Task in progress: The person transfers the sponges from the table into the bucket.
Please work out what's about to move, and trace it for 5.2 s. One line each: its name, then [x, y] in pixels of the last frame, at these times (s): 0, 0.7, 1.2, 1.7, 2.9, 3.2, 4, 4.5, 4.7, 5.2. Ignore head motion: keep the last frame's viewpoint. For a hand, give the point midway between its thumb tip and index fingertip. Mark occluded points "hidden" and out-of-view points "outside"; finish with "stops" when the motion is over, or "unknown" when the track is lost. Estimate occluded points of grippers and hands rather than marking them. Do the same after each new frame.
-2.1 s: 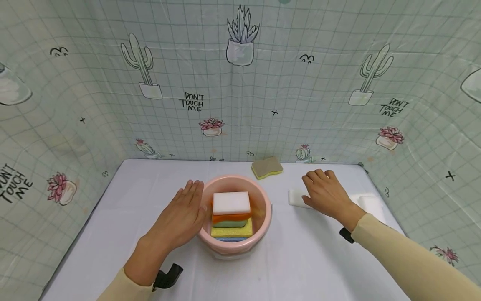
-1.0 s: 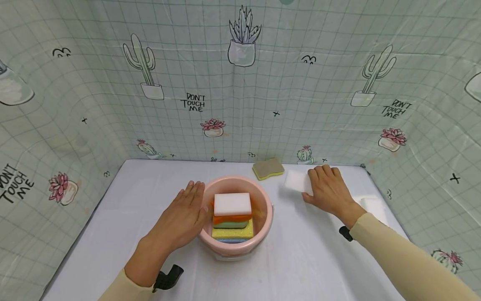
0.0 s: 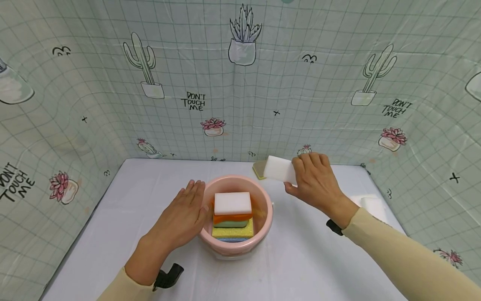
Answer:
white rectangular sponge: [281, 170] [260, 179] [242, 202] [234, 219] [236, 234] stops
white rectangular sponge: [374, 210] [374, 210] [374, 210] [374, 210] [374, 210] [375, 210] [376, 210] [374, 209] [368, 205] [336, 205]
white rectangular sponge: [358, 201] [358, 201] [358, 201] [358, 201] [358, 201] [358, 201] [358, 201] [358, 198] [356, 194] [339, 186]
right hand: [294, 173] [273, 181] [252, 204] [244, 215] [311, 190] [347, 202] [376, 223] [375, 219] [372, 217] [348, 209]

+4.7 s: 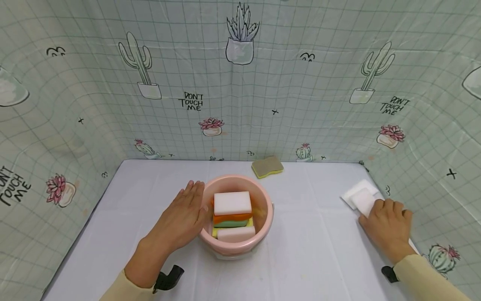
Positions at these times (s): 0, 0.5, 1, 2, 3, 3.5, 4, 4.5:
white rectangular sponge: [367, 203] [335, 204] [307, 200] [278, 177] [235, 227] stops
white rectangular sponge: [356, 192] [338, 185] [321, 193] [321, 193] [321, 193] [321, 193] [321, 193] hidden
right hand: [371, 214] [347, 207] [319, 199] [289, 179] [241, 216] [251, 219] [263, 201] [309, 182]

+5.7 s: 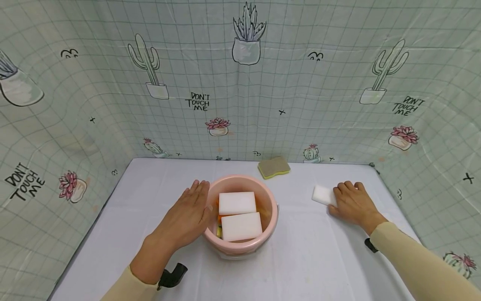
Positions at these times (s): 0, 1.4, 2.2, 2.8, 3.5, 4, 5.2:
white rectangular sponge: [326, 196] [309, 177] [245, 207] [239, 226] stops
right hand: [334, 198] [316, 182] [253, 208] [248, 216] [255, 208] [262, 200] [278, 161]

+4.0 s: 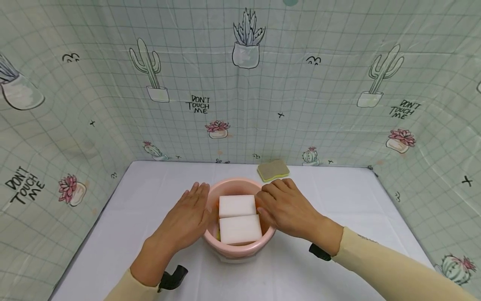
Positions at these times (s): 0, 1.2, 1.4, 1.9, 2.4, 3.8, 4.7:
yellow sponge with gray scouring pad: [273, 171] [273, 171] [273, 171] [267, 171] [269, 168] [261, 160] [233, 200]
right hand: [263, 202] [278, 164] [276, 167] [277, 170] [279, 164] [273, 162] [240, 198]

